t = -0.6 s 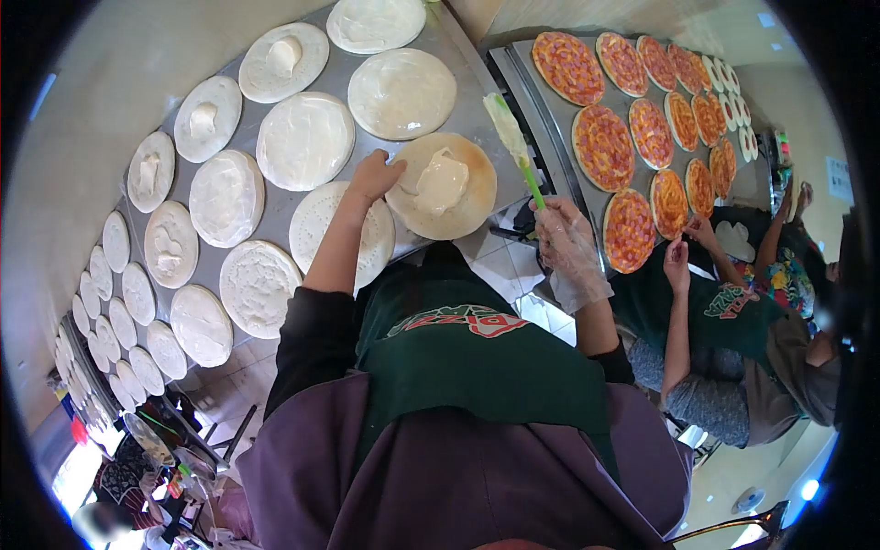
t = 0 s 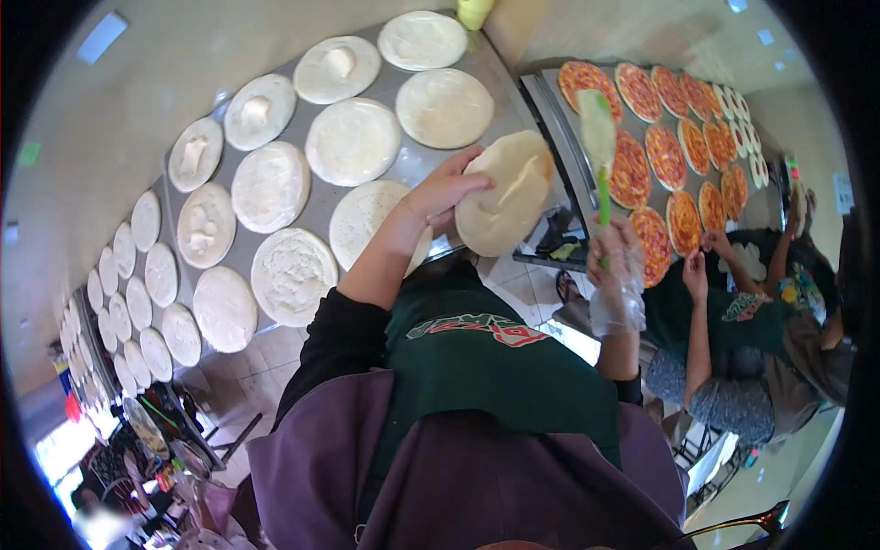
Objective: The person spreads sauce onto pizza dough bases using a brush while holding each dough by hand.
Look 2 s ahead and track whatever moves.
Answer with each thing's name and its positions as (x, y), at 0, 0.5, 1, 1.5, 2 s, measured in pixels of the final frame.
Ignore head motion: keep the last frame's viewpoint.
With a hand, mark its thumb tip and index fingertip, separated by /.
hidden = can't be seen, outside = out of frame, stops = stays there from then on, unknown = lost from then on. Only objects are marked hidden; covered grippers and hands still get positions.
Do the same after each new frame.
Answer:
round pizza base with white sauce and a browned edge: (505, 192) (440, 184) (430, 149) (422, 131) (400, 108)
green-handled sauce spatula: (601, 162) (544, 155) (474, 187) (516, 137) (472, 173)
left hand: (493, 182)/(498, 159) (404, 164)/(431, 145) (374, 128)/(408, 104) (365, 115)/(401, 93) (356, 119)/(385, 86)
right hand: (607, 226)/(597, 219) (576, 223)/(573, 214) (529, 239)/(523, 226) (554, 196)/(549, 186) (522, 222)/(516, 209)

